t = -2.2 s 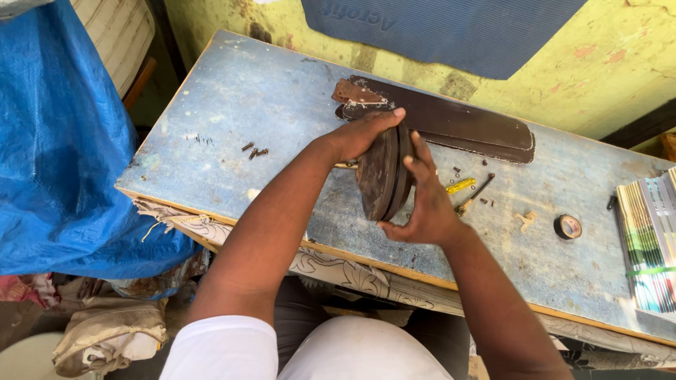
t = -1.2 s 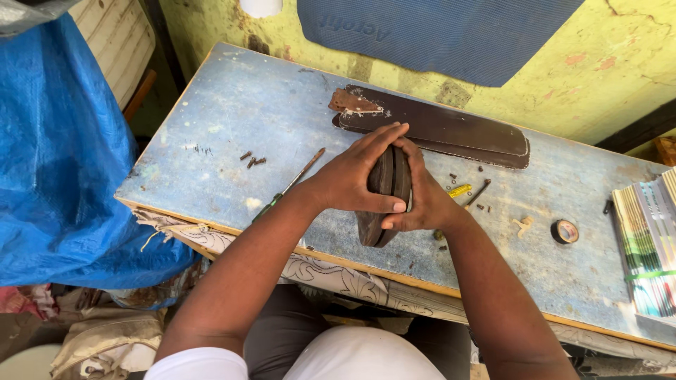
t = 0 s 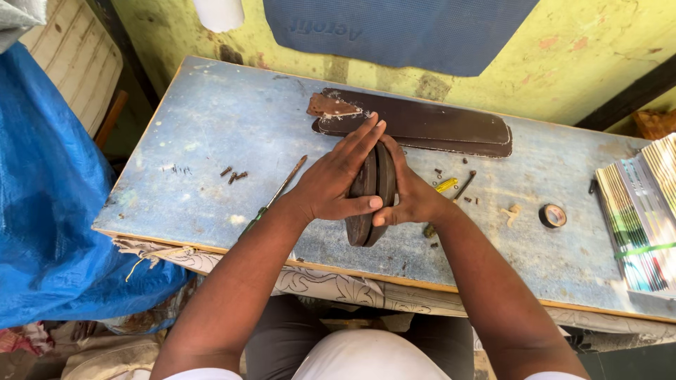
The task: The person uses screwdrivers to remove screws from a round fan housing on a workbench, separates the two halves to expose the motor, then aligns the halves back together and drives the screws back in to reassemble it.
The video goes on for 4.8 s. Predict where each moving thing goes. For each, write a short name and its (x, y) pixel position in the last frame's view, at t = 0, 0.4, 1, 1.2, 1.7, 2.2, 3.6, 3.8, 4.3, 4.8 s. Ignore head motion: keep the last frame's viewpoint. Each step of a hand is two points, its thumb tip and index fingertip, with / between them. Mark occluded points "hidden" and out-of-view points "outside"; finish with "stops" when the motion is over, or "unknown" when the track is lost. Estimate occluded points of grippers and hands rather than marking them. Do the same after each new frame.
round dark brown fan motor housing: (371, 193) (357, 175) (362, 194) (364, 191) (371, 189) (372, 190) (373, 197) (366, 195) (372, 191) (373, 192)
long green-handled screwdriver: (272, 198) (272, 198) (272, 198) (272, 198) (274, 199) (275, 199) (376, 122) (326, 128) (356, 118) (370, 88)
left hand: (381, 201)/(379, 123) (361, 129)/(341, 96) (376, 151)/(361, 104) (377, 152)/(366, 105) (358, 133)/(355, 111) (278, 207)/(262, 205) (357, 116)/(359, 113) (316, 119)/(312, 115) (340, 110)/(340, 111) (341, 62)/(347, 56)
right hand: (380, 224)/(380, 131) (360, 219)/(372, 156) (391, 185)/(379, 137) (371, 250)/(382, 181) (371, 232)/(389, 138) (372, 233)/(386, 140) (373, 238)/(388, 149) (365, 238)/(375, 156) (366, 221)/(389, 154) (372, 218)/(395, 157)

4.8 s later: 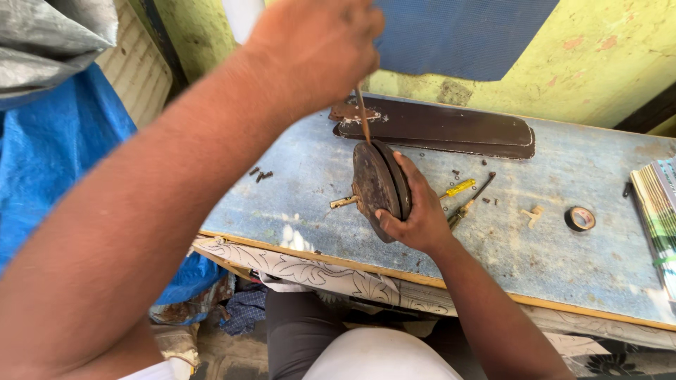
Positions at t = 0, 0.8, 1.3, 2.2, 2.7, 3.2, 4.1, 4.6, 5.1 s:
long green-handled screwdriver: (356, 87) (385, 102) (405, 99) (368, 104) (329, 116) (356, 109) (373, 102) (395, 100) (419, 98)
left hand: (338, 68)/(344, 63) (382, 90)/(387, 77) (388, 90)/(391, 82) (357, 102)/(350, 103) (324, 114)/(316, 109) (341, 98)/(337, 94) (360, 108)/(364, 92) (377, 91)/(380, 86) (415, 87)/(413, 78)
right hand: (382, 215)/(401, 156) (381, 226)/(402, 169) (370, 228)/(404, 167) (374, 225)/(411, 174) (370, 220)/(403, 170) (366, 228)/(389, 180) (382, 233)/(411, 191) (377, 232)/(413, 187) (363, 212)/(398, 170)

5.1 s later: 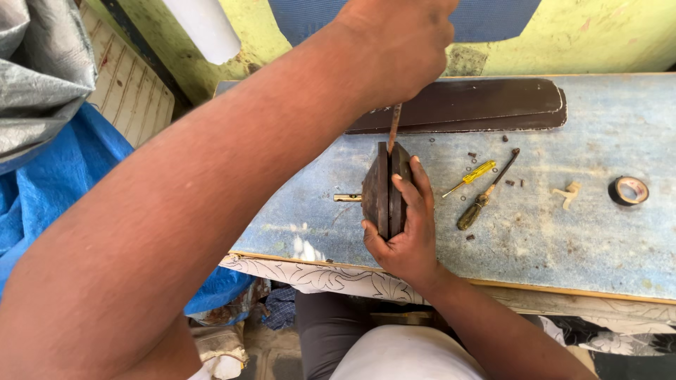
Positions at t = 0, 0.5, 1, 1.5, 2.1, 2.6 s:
round dark brown fan motor housing: (387, 191) (388, 198) (384, 204) (398, 202) (380, 203) (382, 199)
long green-handled screwdriver: (399, 102) (400, 104) (403, 104) (405, 104) (345, 102) (349, 105)
left hand: (402, 80)/(399, 70) (396, 99)/(397, 59) (429, 89)/(435, 66) (400, 104)/(387, 73) (355, 125)/(328, 100) (358, 121)/(332, 99)
right hand: (368, 223)/(397, 177) (368, 235)/(404, 189) (369, 241)/(410, 192) (406, 238)/(430, 191) (396, 232)/(394, 197) (399, 223)/(413, 192)

